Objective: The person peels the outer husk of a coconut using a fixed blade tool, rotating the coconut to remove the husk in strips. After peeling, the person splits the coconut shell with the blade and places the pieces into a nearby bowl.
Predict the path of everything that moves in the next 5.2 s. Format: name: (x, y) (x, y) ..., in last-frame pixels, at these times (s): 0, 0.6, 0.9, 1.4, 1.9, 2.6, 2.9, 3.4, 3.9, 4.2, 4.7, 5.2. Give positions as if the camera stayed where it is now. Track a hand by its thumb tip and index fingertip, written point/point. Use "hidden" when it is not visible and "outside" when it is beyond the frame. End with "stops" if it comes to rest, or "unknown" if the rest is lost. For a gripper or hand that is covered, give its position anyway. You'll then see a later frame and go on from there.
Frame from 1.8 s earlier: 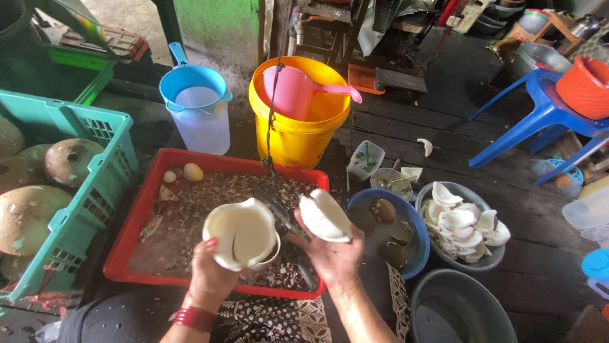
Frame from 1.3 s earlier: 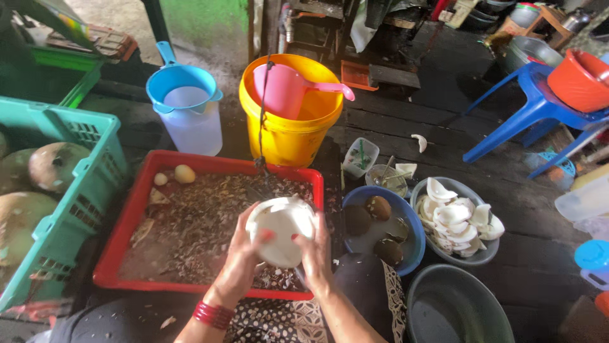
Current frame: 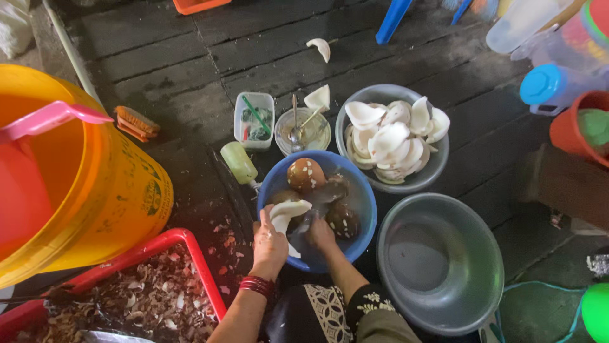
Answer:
large white coconut half: (285, 217) (267, 243) (260, 253) (287, 233) (322, 208) (388, 273) outside (375, 285) stops
smaller white coconut half: hidden (313, 249) (309, 238) (323, 239) (368, 227) (383, 287) outside outside (362, 326) stops
wooden-handled knife: (114, 337) (114, 337) (114, 337) (114, 337) (114, 337) (114, 337) (114, 337) (114, 337) (137, 317) (85, 272) stops
dark-handled metal peeler: outside outside outside outside outside outside outside outside outside (139, 331) (138, 310) (165, 307)
whole brown-skinned coconut: (305, 174) (305, 174) (305, 174) (305, 174) (305, 174) (305, 174) (305, 174) (305, 174) (305, 174) (305, 174) (305, 174) (277, 213)
left hand: (277, 236)/(272, 208) (284, 253)/(290, 241) (287, 247)/(284, 245) (309, 243)/(319, 221) (325, 210)/(319, 194) (332, 266)/(322, 226) (146, 287)/(138, 259) outside outside outside/(101, 328) outside/(92, 335) outside/(98, 325)
right hand: (307, 229)/(313, 220) (318, 245)/(330, 231) (315, 244)/(322, 224) (327, 240)/(334, 226) (375, 233)/(380, 220) (393, 277)/(385, 263) outside/(418, 339) (447, 298)/(441, 284) (203, 287)/(180, 280) (191, 323)/(174, 312) (163, 317)/(163, 290) (271, 217)/(271, 204)

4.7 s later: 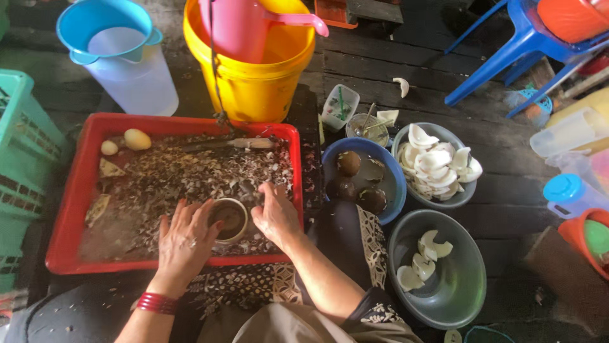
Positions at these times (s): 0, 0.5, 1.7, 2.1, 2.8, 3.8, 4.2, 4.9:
dark-handled metal peeler: (249, 193) (258, 206) (258, 206) (257, 203) (255, 198) (240, 166) (232, 186) (218, 194)
whole brown-skinned coconut: (348, 163) (348, 172) (356, 162) (202, 160) (178, 200) (212, 216) (212, 210) (207, 216)
left hand: (218, 225)/(209, 201) (239, 225)/(226, 189) (256, 213)/(241, 179) (187, 176)/(210, 160) (195, 218)/(160, 185) (233, 240)/(200, 189) (240, 232)/(204, 181) (225, 210)/(207, 182)
right hand: (258, 212)/(261, 192) (345, 173)/(345, 164) (376, 155)/(351, 149) (235, 138)/(225, 138) (268, 202)/(259, 186) (245, 187)/(252, 170) (240, 188)/(234, 187) (231, 199)/(225, 191)

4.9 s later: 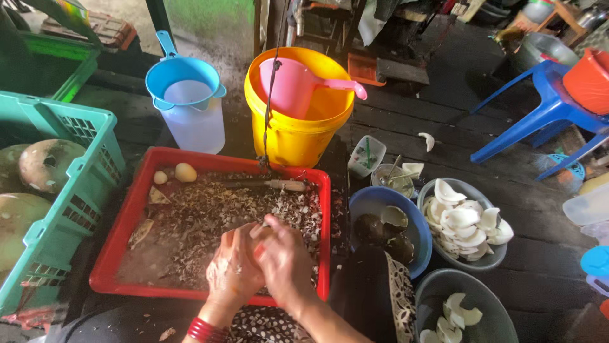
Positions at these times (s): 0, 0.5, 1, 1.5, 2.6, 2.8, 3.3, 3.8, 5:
dark-handled metal peeler: (262, 229) (269, 219) (270, 215) (268, 206) (262, 229) (267, 208) (245, 239) (272, 220) (277, 212)
whole brown-skinned coconut: (255, 252) (260, 247) (265, 247) (261, 242) (255, 246) (257, 245) (258, 251) (263, 239) (265, 242)
left hand: (266, 245)/(252, 216) (278, 273)/(258, 223) (276, 272)/(263, 218) (276, 268)/(258, 219) (275, 247)/(256, 214) (273, 269)/(257, 223) (278, 252)/(270, 218) (281, 264)/(257, 212) (279, 275)/(264, 211)
right hand: (272, 235)/(267, 226) (268, 231)/(263, 228) (276, 214)/(271, 216) (271, 220)/(264, 218) (271, 229)/(267, 228) (272, 215)/(262, 222) (268, 238)/(268, 224) (283, 230)/(275, 226) (278, 222)/(268, 231)

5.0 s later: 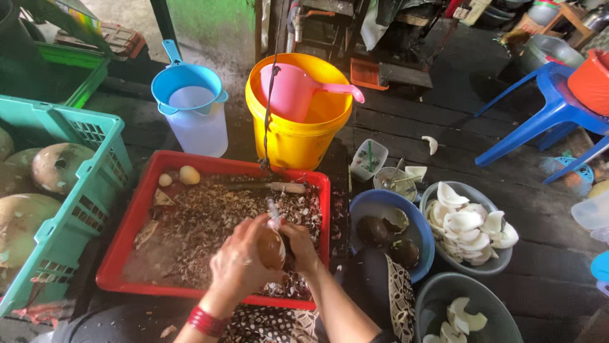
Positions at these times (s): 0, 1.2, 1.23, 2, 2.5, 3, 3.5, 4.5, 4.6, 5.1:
dark-handled metal peeler: (276, 219) (266, 223) (262, 211) (243, 247) (271, 225) (270, 227) (268, 213) (268, 214) (261, 237) (272, 218)
left hand: (277, 281)/(264, 219) (277, 272)/(260, 221) (276, 273)/(261, 223) (278, 257)/(269, 223) (279, 277)/(269, 227) (282, 275)/(261, 221) (278, 282)/(268, 226) (279, 278)/(262, 223) (277, 266)/(258, 223) (277, 270)/(267, 222)
right hand: (278, 229)/(268, 238) (276, 230)/(272, 228) (277, 227)/(271, 227) (269, 247)/(266, 239) (279, 234)/(272, 236) (273, 223)/(270, 215) (274, 224)/(266, 225) (274, 224)/(270, 217) (271, 235)/(275, 217) (282, 231)/(275, 238)

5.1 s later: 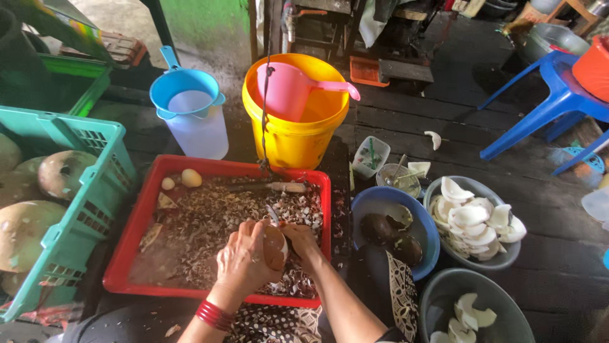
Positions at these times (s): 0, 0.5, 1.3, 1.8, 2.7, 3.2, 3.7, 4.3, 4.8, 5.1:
dark-handled metal peeler: (274, 216) (270, 217) (251, 257) (259, 236) (266, 230) (260, 226) (270, 212) (273, 209) (239, 238) (275, 214)
left hand: (278, 267)/(267, 220) (279, 270)/(268, 217) (272, 251)/(267, 219) (278, 263)/(260, 223) (279, 259)/(260, 216) (271, 251)/(264, 223) (279, 275)/(271, 227) (280, 272)/(266, 226) (276, 254)/(278, 218) (275, 272)/(270, 217)
right hand: (284, 230)/(277, 237) (281, 228)/(276, 237) (280, 231)/(277, 227) (274, 244)/(269, 236) (273, 244)/(271, 240) (269, 239)/(269, 238) (283, 227)/(271, 237) (278, 229)/(268, 230) (257, 236)/(259, 223) (282, 210)/(278, 218)

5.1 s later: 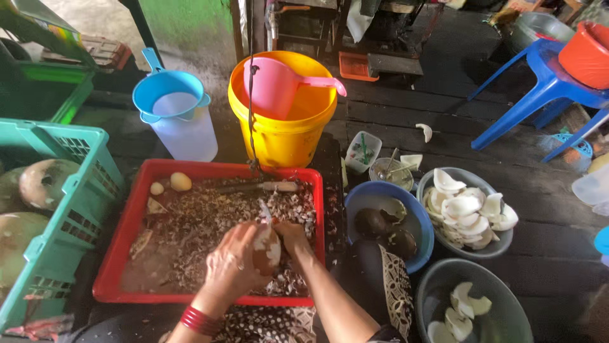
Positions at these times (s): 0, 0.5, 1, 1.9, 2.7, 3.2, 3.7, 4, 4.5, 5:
dark-handled metal peeler: (266, 215) (263, 217) (252, 228) (283, 205) (264, 227) (281, 211) (266, 216) (273, 206) (261, 214) (260, 215)
left hand: (268, 275)/(260, 219) (272, 270)/(257, 221) (279, 269)/(257, 230) (267, 281)/(246, 223) (270, 273)/(257, 219) (276, 282)/(248, 231) (273, 276)/(260, 222) (275, 282)/(219, 239) (274, 273)/(241, 225) (271, 273)/(252, 233)
right hand: (273, 211)/(270, 220) (264, 224)/(260, 230) (262, 231)/(263, 234) (280, 222)/(270, 219) (262, 223)/(260, 223) (282, 227)/(266, 226) (279, 225)/(270, 222) (283, 219)/(274, 215) (275, 222)/(264, 224) (263, 236)/(249, 237)

